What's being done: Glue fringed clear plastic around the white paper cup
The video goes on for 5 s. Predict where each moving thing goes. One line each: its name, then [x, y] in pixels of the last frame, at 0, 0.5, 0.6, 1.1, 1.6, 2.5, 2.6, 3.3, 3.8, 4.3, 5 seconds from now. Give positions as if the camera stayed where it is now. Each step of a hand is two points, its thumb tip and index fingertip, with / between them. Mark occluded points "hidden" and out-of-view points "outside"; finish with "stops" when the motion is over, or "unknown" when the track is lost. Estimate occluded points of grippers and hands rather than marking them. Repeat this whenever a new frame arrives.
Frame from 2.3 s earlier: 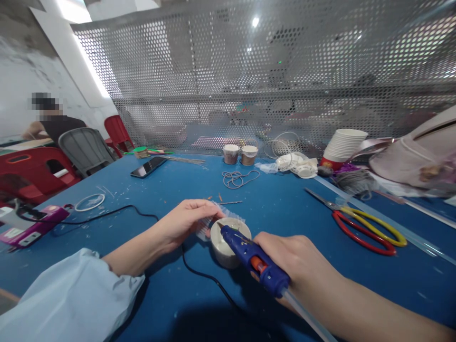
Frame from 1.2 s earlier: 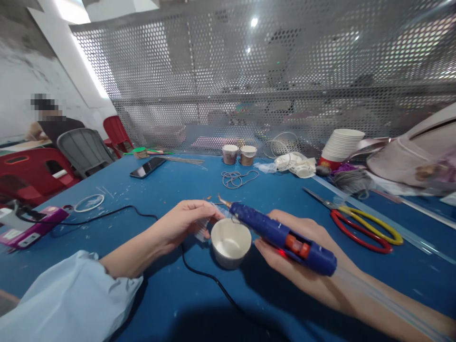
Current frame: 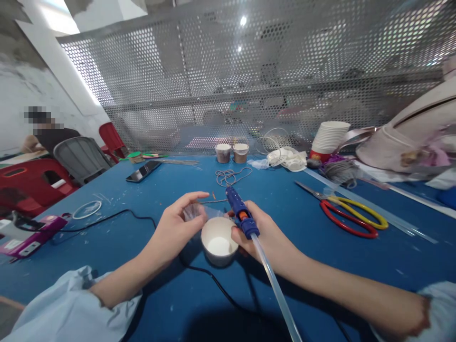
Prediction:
blue hot glue gun: [242, 214] [241, 217] [241, 217] [240, 218] [256, 199] [234, 211] [233, 211] [251, 209] [265, 203] [228, 207] [228, 208]
white paper cup: [219, 241] [219, 243] [219, 243] [218, 243] [221, 243] [219, 248] [219, 248] [223, 248] [218, 251] stops
fringed clear plastic strip: [197, 215] [208, 220] [208, 220] [208, 220] [209, 215] [203, 221] [203, 220] [195, 244] [206, 229] [201, 232] [200, 238]
left hand: [207, 215]/[207, 200] [210, 219]/[205, 220] [210, 219]/[208, 216] [210, 217]/[211, 222] [216, 214]/[216, 218] [209, 219]/[210, 222] stops
right hand: [233, 232]/[239, 221] [233, 234]/[236, 223] [232, 234]/[237, 223] [226, 234]/[236, 224] [236, 214]/[243, 211] [227, 230]/[233, 219] [228, 232]/[233, 218] [242, 230]/[246, 224] [250, 212]/[252, 215] [217, 227]/[226, 220] [214, 227]/[227, 222]

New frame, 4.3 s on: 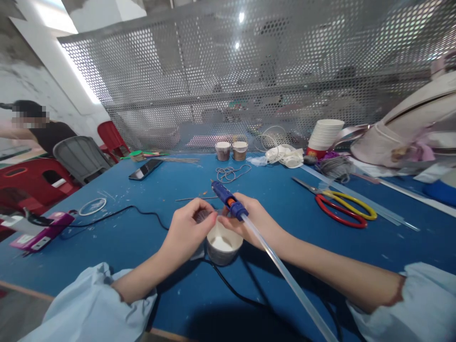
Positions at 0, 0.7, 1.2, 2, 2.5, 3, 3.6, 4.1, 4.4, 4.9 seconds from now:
blue hot glue gun: [229, 201] [229, 202] [244, 193] [276, 220] [250, 240] [245, 244] [244, 242] [246, 240] [243, 245] [245, 242]
white paper cup: [224, 241] [223, 241] [227, 228] stops
fringed clear plastic strip: [204, 224] [204, 229] [210, 213] [208, 217] [215, 205] stops
left hand: [214, 213]/[212, 217] [215, 213]/[213, 215] [217, 213]/[218, 208] [221, 201]/[218, 209] [225, 197]/[222, 202] [228, 196]/[225, 202] stops
right hand: [219, 219]/[227, 213] [217, 219]/[228, 215] [229, 212]/[238, 203] [262, 229]/[265, 229] [253, 239]/[255, 245] [252, 241]/[254, 244] [252, 240]/[253, 244] [257, 239]/[256, 243] [251, 243]/[253, 245] [256, 241]/[256, 246]

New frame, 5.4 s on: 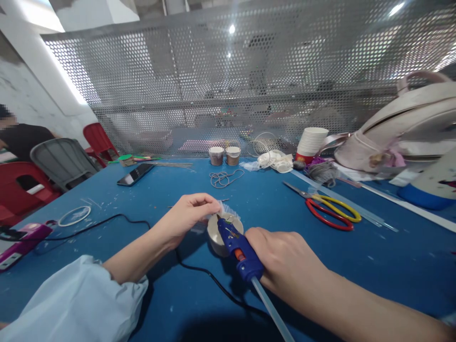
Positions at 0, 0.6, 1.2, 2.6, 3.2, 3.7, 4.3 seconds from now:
blue hot glue gun: [240, 250] [238, 257] [245, 259] [247, 200] [254, 204] [252, 199] [252, 199]
fringed clear plastic strip: [212, 212] [213, 212] [212, 214] [203, 225] stops
left hand: [224, 206]/[220, 212] [224, 206]/[220, 212] [221, 208]/[218, 214] [210, 215]/[206, 223] [211, 217]/[204, 226] [211, 219]/[203, 226] [207, 217]/[201, 227]
right hand: [251, 247]/[252, 254] [240, 252]/[251, 256] [255, 257]/[258, 263] [243, 205]/[245, 205] [260, 215]/[263, 214] [224, 219]/[214, 211] [225, 218]/[222, 226]

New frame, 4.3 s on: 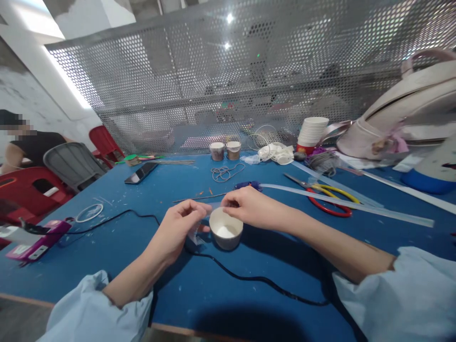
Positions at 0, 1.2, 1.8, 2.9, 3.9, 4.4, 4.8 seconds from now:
white paper cup: [227, 228] [228, 232] [229, 235] stops
fringed clear plastic strip: [205, 216] [215, 210] [217, 212] stops
left hand: [208, 207]/[204, 217] [217, 214]/[214, 215] [217, 216]/[216, 216] [218, 221]/[217, 220] [213, 215]/[208, 221] [229, 204]/[224, 211] [231, 205]/[227, 211]
right hand: [226, 209]/[223, 216] [231, 211]/[226, 214] [228, 211]/[226, 218] [225, 212]/[227, 219] [262, 219]/[260, 225] [254, 199]/[254, 195] [249, 197]/[248, 198]

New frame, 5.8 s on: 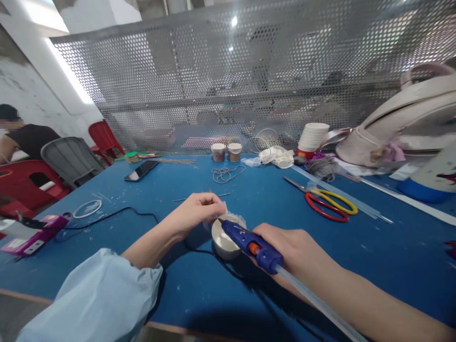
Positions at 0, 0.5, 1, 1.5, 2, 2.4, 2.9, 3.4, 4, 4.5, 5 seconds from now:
blue hot glue gun: [252, 246] [250, 249] [250, 251] [248, 259] [250, 257] [250, 259] [250, 261] [288, 204] [267, 202] stops
fringed clear plastic strip: [219, 214] [220, 214] [221, 214] [221, 215] [222, 216] [223, 216] [223, 216] [220, 216] [213, 221] stops
left hand: [228, 206]/[222, 213] [228, 208]/[222, 214] [227, 208]/[222, 215] [228, 210]/[222, 217] [230, 211]/[224, 217] [230, 212]/[224, 218] [231, 212]/[225, 219] [225, 213]/[220, 219] [221, 220]/[213, 228] [215, 222]/[213, 227] [209, 225]/[203, 226]
right hand: [254, 248]/[254, 250] [258, 248]/[257, 251] [263, 249]/[258, 255] [255, 258]/[256, 263] [262, 255]/[260, 263] [258, 258]/[259, 265] [262, 261]/[260, 268] [270, 210]/[278, 220] [271, 215]/[273, 212] [244, 230]/[240, 215] [235, 221]/[230, 223]

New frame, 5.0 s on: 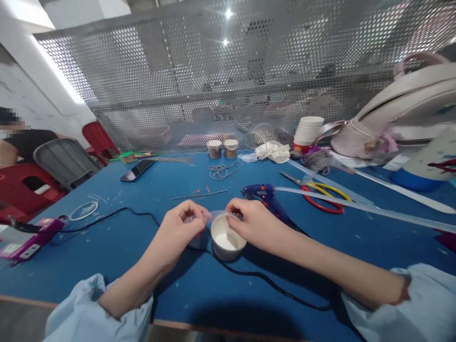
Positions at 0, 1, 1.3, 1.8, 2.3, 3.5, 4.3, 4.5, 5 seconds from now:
white paper cup: [228, 237] [228, 239] [229, 239] [229, 238] [228, 238] [229, 238] [225, 219] [223, 219] [229, 218]
fringed clear plastic strip: [207, 219] [205, 224] [205, 224] [204, 225] [204, 225] [205, 223] [205, 206] [204, 206] [210, 205]
left hand: [206, 222]/[199, 223] [216, 225]/[215, 223] [214, 226]/[211, 223] [213, 227]/[211, 224] [211, 227]/[211, 224] [212, 225]/[212, 219] [215, 215]/[205, 200] [215, 216]/[204, 197] [208, 198]/[212, 200]
right hand: [232, 217]/[227, 220] [228, 217]/[220, 216] [225, 215]/[218, 218] [220, 215]/[218, 222] [224, 218]/[221, 221] [216, 219]/[219, 220] [234, 206]/[224, 201] [224, 204]/[226, 201] [236, 222]/[228, 196]

